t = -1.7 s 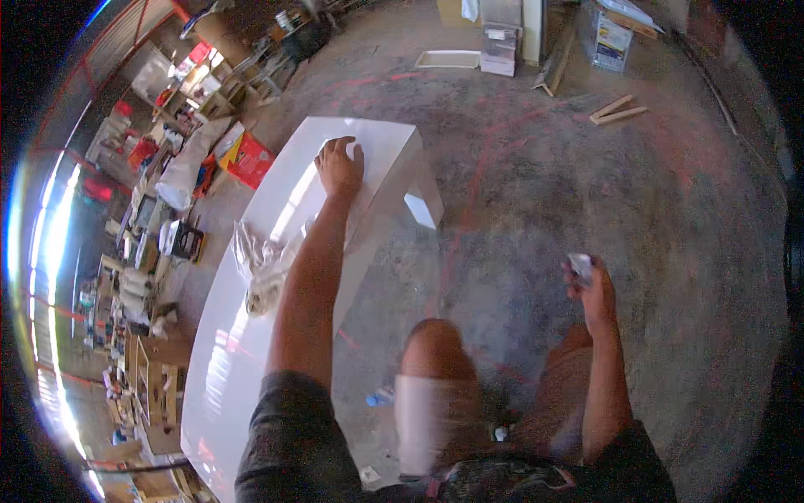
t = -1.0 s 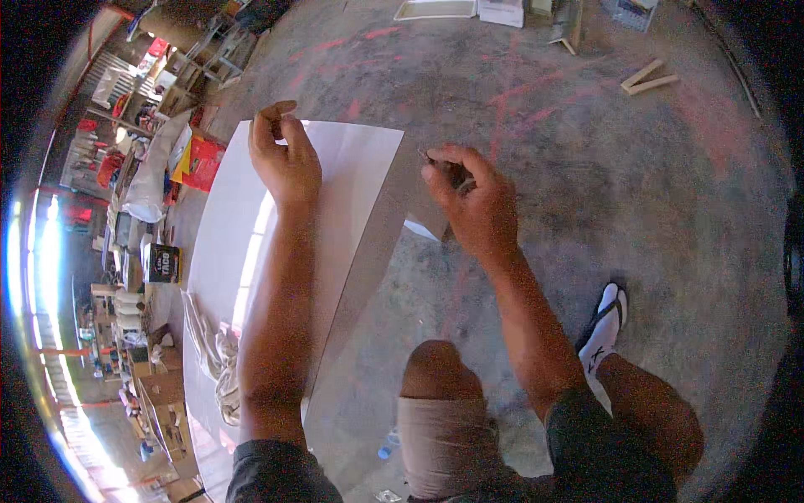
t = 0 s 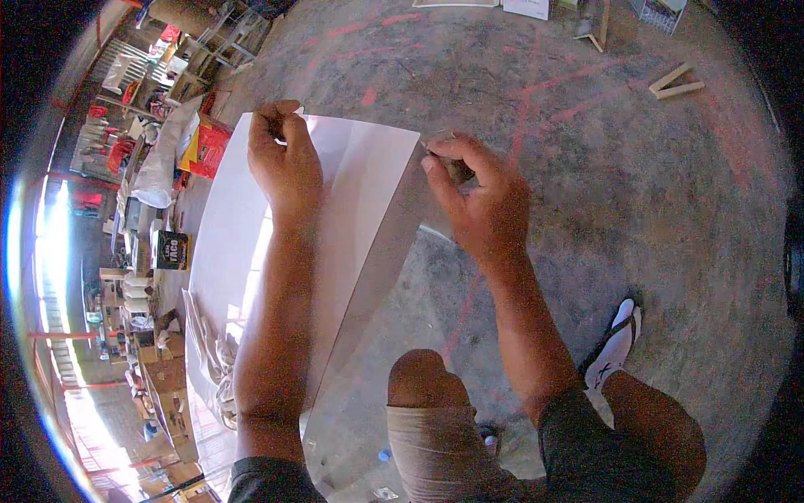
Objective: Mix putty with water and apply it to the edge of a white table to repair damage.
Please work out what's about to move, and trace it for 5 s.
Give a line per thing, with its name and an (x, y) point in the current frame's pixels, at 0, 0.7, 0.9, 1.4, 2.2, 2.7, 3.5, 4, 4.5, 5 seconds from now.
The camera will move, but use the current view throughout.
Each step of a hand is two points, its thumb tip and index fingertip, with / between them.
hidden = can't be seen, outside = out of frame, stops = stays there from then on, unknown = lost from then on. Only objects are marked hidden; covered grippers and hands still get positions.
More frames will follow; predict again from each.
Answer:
small flat putty scraper: (445, 156) (438, 158) (436, 159) (437, 171) (433, 170) (446, 155) (427, 182) (420, 183) (421, 174) (420, 188)
left hand: (286, 115)/(292, 107) (290, 112)/(297, 106) (291, 108)/(298, 104) (292, 106)/(298, 105) (293, 103)/(300, 103) stops
right hand: (428, 158)/(436, 142) (426, 169)/(433, 151) (424, 171)/(431, 153) (420, 180)/(428, 163) (417, 177)/(426, 161) (426, 157)/(437, 146) (417, 192)/(422, 174) (414, 200)/(419, 184) (410, 198)/(418, 181) (408, 208)/(413, 190)

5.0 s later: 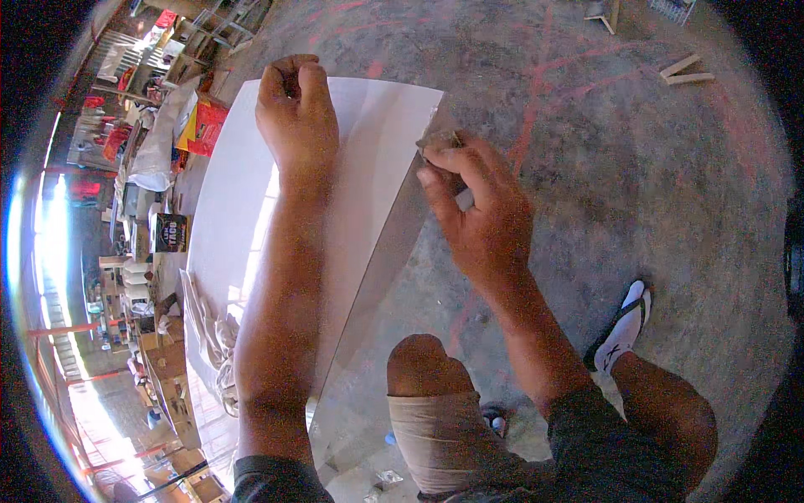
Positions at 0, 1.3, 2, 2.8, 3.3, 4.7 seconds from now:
small flat putty scraper: (440, 152) (427, 182) (420, 194) (449, 140) (417, 201) (427, 185)
left hand: (308, 63)/(313, 65) (309, 61)/(314, 63) (312, 60)/(314, 66) (325, 61)/(325, 65) (322, 57)/(325, 61) (318, 59)/(321, 62)
right hand: (427, 173)/(432, 155) (407, 208)/(414, 183) (407, 221)/(417, 203) (435, 154)/(453, 141) (415, 228)/(422, 208) (424, 213)/(426, 193)

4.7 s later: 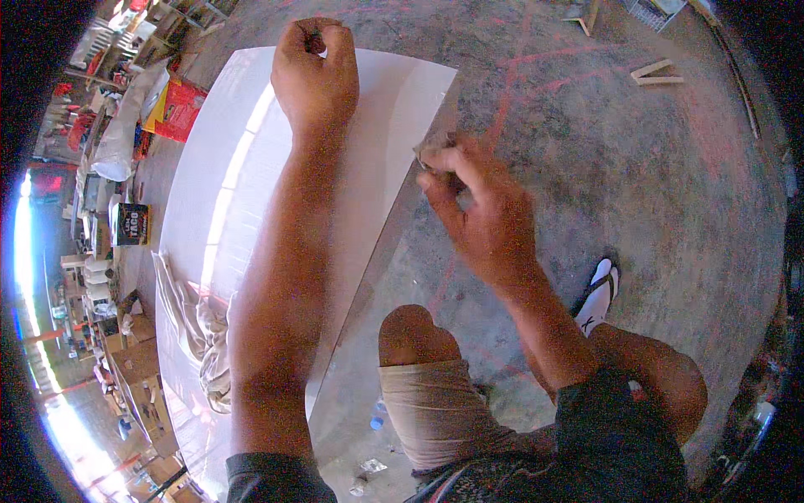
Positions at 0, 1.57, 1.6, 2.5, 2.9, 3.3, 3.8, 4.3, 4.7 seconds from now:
small flat putty scraper: (435, 153) (424, 196) (421, 185) (443, 149) (408, 209) (417, 202) (417, 211) (403, 225) (401, 231)
right hand: (431, 181)/(434, 161) (408, 226)/(413, 204) (409, 223)/(414, 202) (423, 163)/(447, 150) (404, 232)/(410, 210) (412, 231)/(419, 208) (413, 231)/(417, 209) (399, 247)/(402, 224) (393, 264)/(394, 244)

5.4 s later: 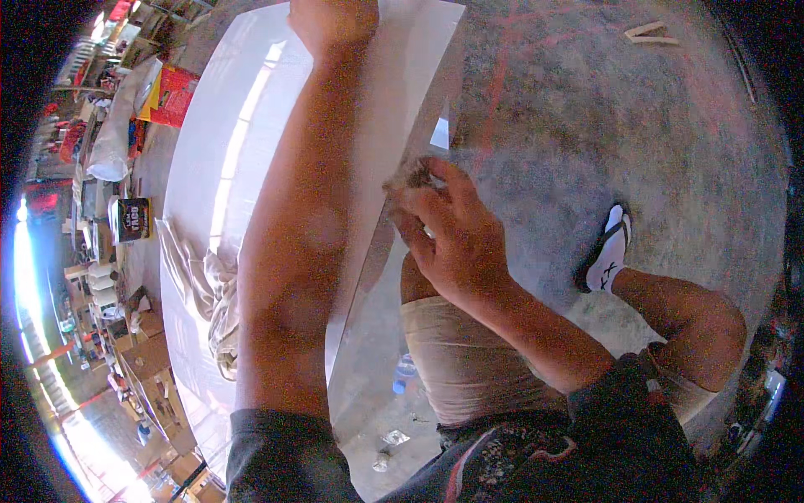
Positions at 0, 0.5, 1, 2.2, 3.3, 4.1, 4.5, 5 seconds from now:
small flat putty scraper: (407, 182) (400, 191) (426, 187) (489, 21) (393, 237) (452, 99) (472, 55) (462, 164)
left hand: outside outside outside outside outside outside (424, 3)/outside (427, 18)/outside
right hand: (402, 219)/(404, 199) (396, 235)/(397, 213) (414, 210)/(417, 187) (477, 26)/(485, 20) (410, 282)/(382, 241) (444, 162)/(426, 96) (466, 67)/(465, 12) (460, 171)/(453, 158)

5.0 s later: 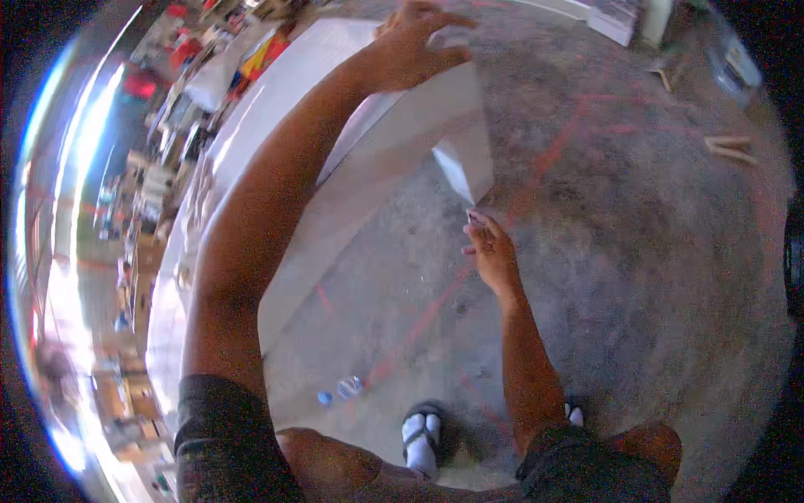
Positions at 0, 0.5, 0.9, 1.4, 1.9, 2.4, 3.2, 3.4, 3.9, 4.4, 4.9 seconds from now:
small flat putty scraper: (475, 220) (399, 259) (355, 312) (316, 439) (321, 435) (324, 433) (263, 424) (239, 400) (238, 395) (246, 374) (244, 368)
left hand: (454, 57)/(453, 26) (284, 248)/(275, 191) (211, 396)/(180, 367) (328, 465)/(315, 458) (346, 454)/(323, 446) (347, 456)/(326, 446) (205, 447)/(207, 438) (187, 315)/(173, 287) (229, 224)/(224, 216) (242, 210)/(234, 183) (230, 208)/(235, 203)
right hand: (467, 224)/(471, 212) (391, 267)/(393, 254) (351, 321)/(342, 307) (321, 443)/(313, 434) (330, 439)/(322, 435) (334, 439)/(330, 436) (260, 424)/(267, 424) (236, 400)/(242, 397) (240, 408)/(234, 387) (246, 389)/(237, 373) (245, 385)/(236, 369)

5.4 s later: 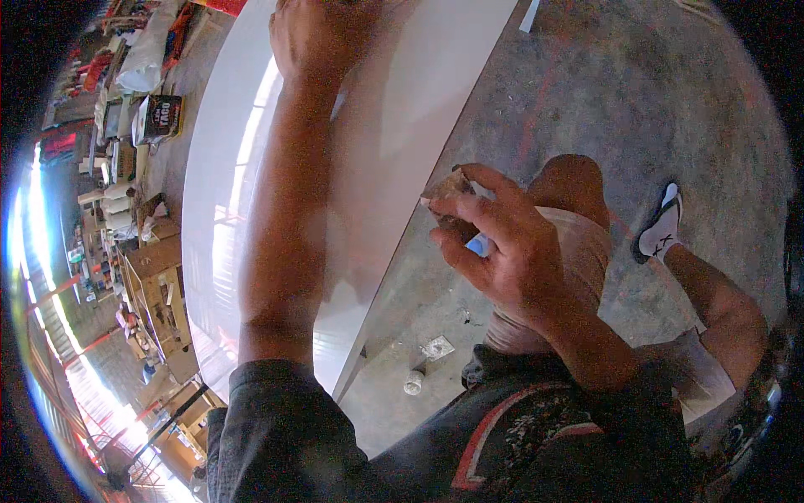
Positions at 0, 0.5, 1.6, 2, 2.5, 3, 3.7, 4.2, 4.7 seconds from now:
small flat putty scraper: (447, 197) (449, 192) (458, 160) (465, 151) (471, 137) (481, 119) (487, 120) (442, 176) (506, 81)
left hand: outside/(351, 3) outside outside outside stops
right hand: (443, 233)/(441, 197) (444, 225)/(441, 190) (456, 195)/(458, 166) (461, 182)/(463, 153) (462, 169)/(464, 136) (469, 154)/(473, 126) (474, 157)/(482, 130) (438, 215)/(445, 193) (505, 110)/(506, 82)

